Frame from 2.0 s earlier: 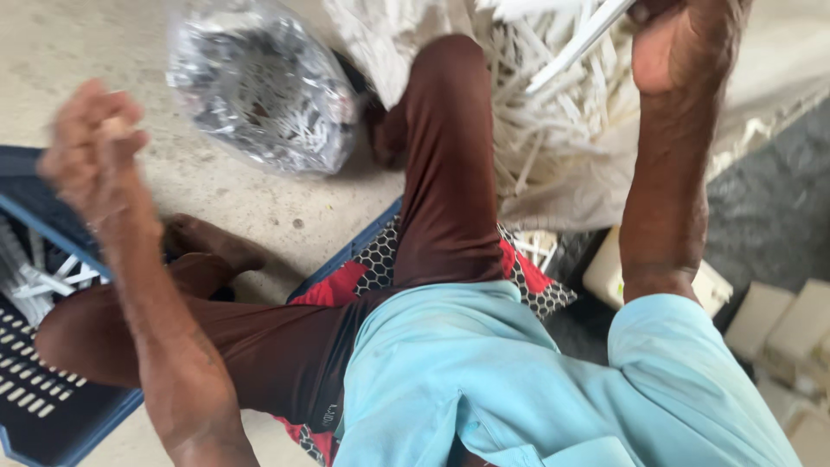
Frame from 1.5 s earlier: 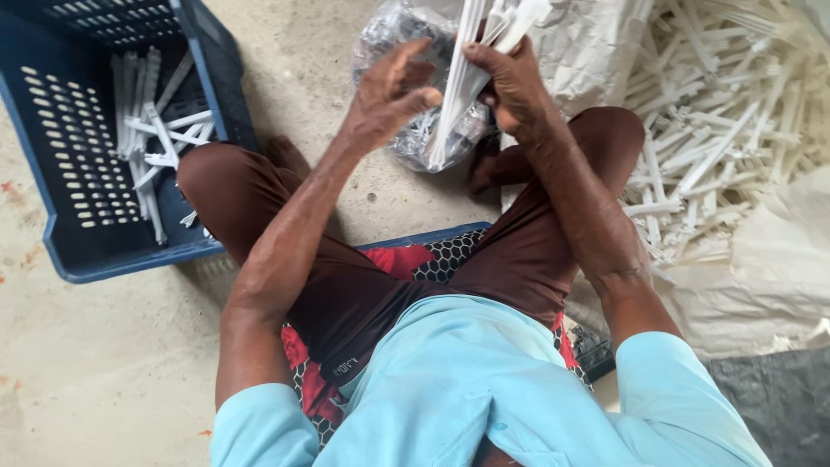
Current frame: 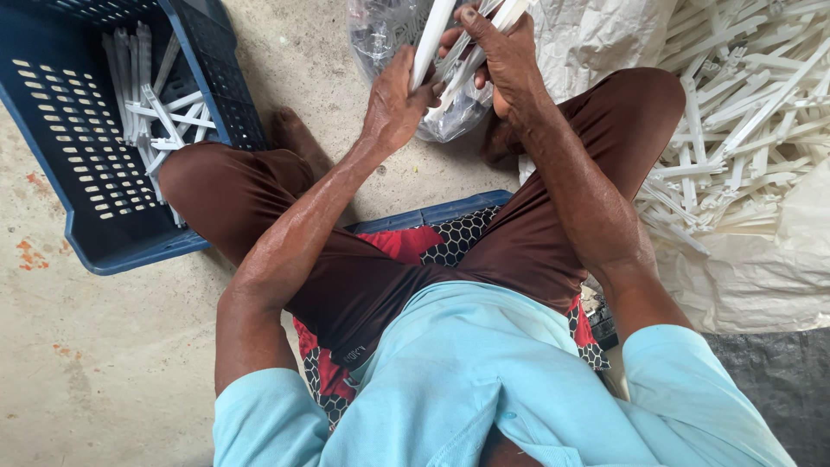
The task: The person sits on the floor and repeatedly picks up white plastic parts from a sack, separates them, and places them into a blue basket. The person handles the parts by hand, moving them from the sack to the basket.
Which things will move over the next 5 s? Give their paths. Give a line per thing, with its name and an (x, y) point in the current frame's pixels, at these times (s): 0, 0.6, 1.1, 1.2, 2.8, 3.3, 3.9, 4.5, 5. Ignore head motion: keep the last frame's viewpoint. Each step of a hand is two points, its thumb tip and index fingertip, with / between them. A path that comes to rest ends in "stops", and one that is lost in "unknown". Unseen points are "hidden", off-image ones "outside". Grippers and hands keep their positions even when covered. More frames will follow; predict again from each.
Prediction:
bunch of long white plastic strips: (456, 45) (448, 33) (379, 33) (372, 25) outside (274, 18) (310, 70) outside outside
handful of small white plastic clips: hidden hidden hidden hidden hidden (443, 40) (471, 12) outside outside
left hand: (434, 84)/(428, 62) (421, 57)/(417, 44) (392, 18)/(380, 6) (388, 17)/outside outside outside outside (326, 12)/outside (353, 19)/(350, 8)
right hand: (466, 19)/(461, 19) (481, 5)/(475, 6) (419, 122)/(393, 97) (424, 116)/(402, 75) (415, 83)/(412, 72) (426, 38)/(420, 38) outside outside outside

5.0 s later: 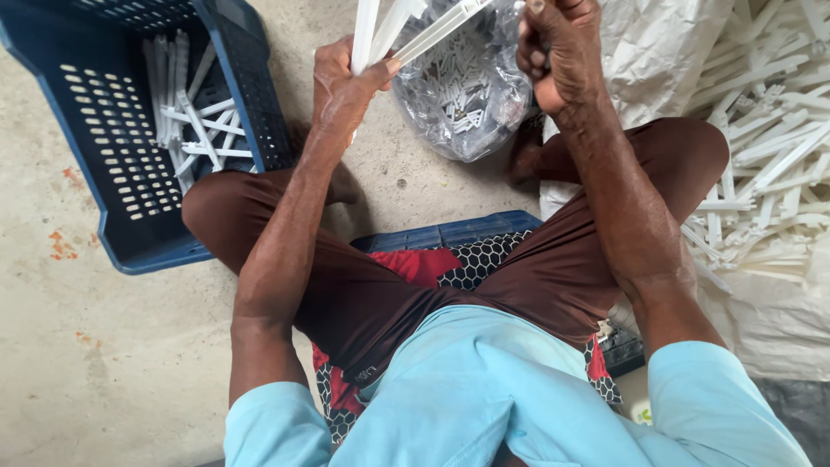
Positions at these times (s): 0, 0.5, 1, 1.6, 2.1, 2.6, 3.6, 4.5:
bunch of long white plastic strips: (373, 32) (394, 39) (401, 45) (408, 53) (411, 60) stops
handful of small white plastic clips: (532, 10) (512, 24) hidden hidden hidden hidden hidden hidden
long white plastic strip: (428, 39) (449, 51) (455, 58) (458, 65) stops
left hand: (390, 65)/(388, 52) (410, 66)/(405, 57) (417, 71)/(412, 62) (425, 76)/(419, 65) (429, 81)/(422, 68) (433, 83)/(424, 63) (435, 84)/(424, 69) (426, 80)/(418, 61)
right hand: outside/(536, 19) (527, 26)/(531, 17) (522, 39)/(532, 29) (530, 36)/(537, 64) (529, 45)/(528, 67) (535, 47)/(528, 60) (550, 57)/(532, 59) (533, 54)/(528, 56)

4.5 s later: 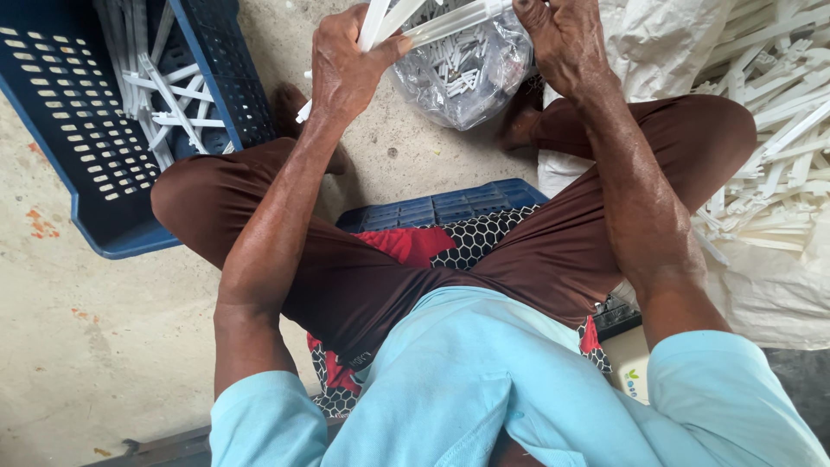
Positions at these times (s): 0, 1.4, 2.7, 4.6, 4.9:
long white plastic strip: (441, 26) (436, 27) (438, 36) hidden (185, 120)
left hand: (406, 41)/(396, 17) (402, 44)/(389, 22) (400, 53)/(386, 42) unknown
right hand: (528, 8)/(523, 9) (516, 13)/outside (519, 24)/(514, 10) outside outside

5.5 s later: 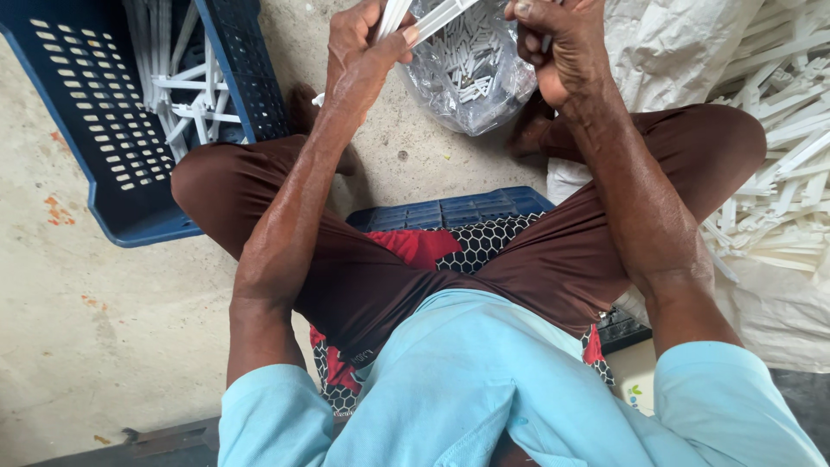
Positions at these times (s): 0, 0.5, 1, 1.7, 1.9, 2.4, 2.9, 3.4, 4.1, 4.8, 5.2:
bunch of long white plastic strips: (394, 18) (393, 21) (398, 28) (399, 31) (402, 35) (397, 39) (397, 42) (398, 41) (402, 43) stops
long white plastic strip: (438, 18) (440, 24) (444, 31) (446, 33) (447, 38) (444, 39) (446, 42) (445, 40) (448, 45) stops
left hand: (407, 31)/(410, 21) (410, 38)/(410, 30) (413, 40)/(411, 30) (418, 47)/(413, 34) (420, 49)/(414, 36) (418, 50)/(411, 31) (419, 51)/(411, 38) (419, 52)/(410, 37) (424, 57)/(414, 40) stops
right hand: (517, 7)/(525, 15) outside/(536, 8) (512, 10)/(522, 5) (501, 7)/(509, 21) (505, 16)/(509, 17) (507, 22)/(511, 28) (512, 25)/(508, 24) (511, 32)/(517, 49) (503, 25)/(507, 42) (507, 22)/(515, 54) (505, 20)/(511, 36)

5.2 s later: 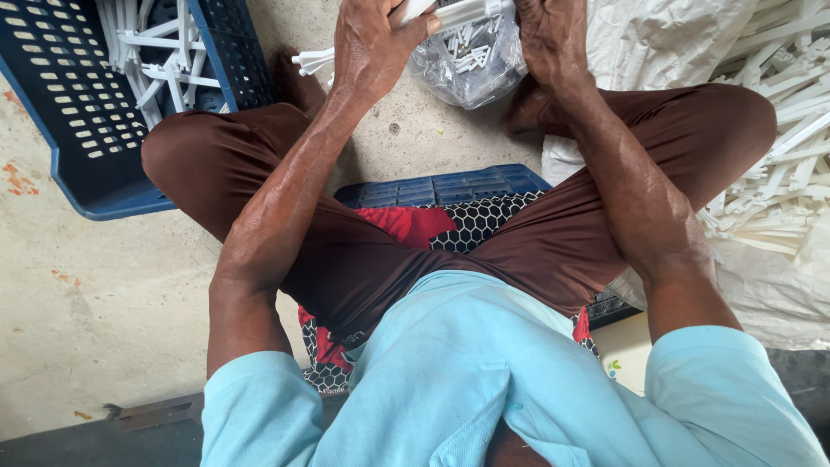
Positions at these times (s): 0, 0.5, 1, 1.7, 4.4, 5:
bunch of long white plastic strips: (412, 10) (409, 10) (409, 14) (410, 9) hidden outside
long white plastic strip: (460, 13) (456, 15) (453, 17) (451, 12) (135, 3) (135, 3)
left hand: (435, 23)/(422, 6) (432, 24)/(421, 7) (433, 25)/(418, 10) (434, 24)/(413, 10) outside outside
right hand: outside/(524, 6) outside/(517, 19) (510, 4)/(520, 17) outside/(518, 25) outside outside

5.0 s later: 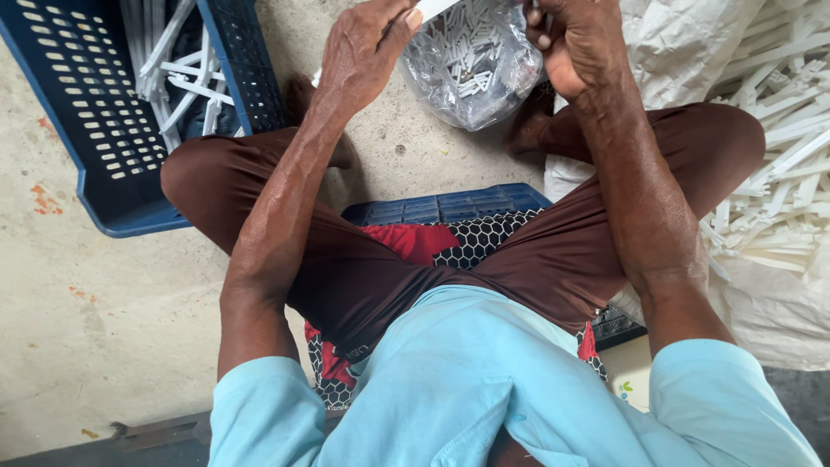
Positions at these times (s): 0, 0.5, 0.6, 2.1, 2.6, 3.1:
bunch of long white plastic strips: (434, 8) (437, 14) (438, 17) (443, 23) stops
left hand: (416, 25)/(416, 7) (427, 38)/(419, 6) (427, 40)/(421, 8) (437, 47)/(431, 10) stops
right hand: outside outside/(556, 13) outside/(556, 17) unknown

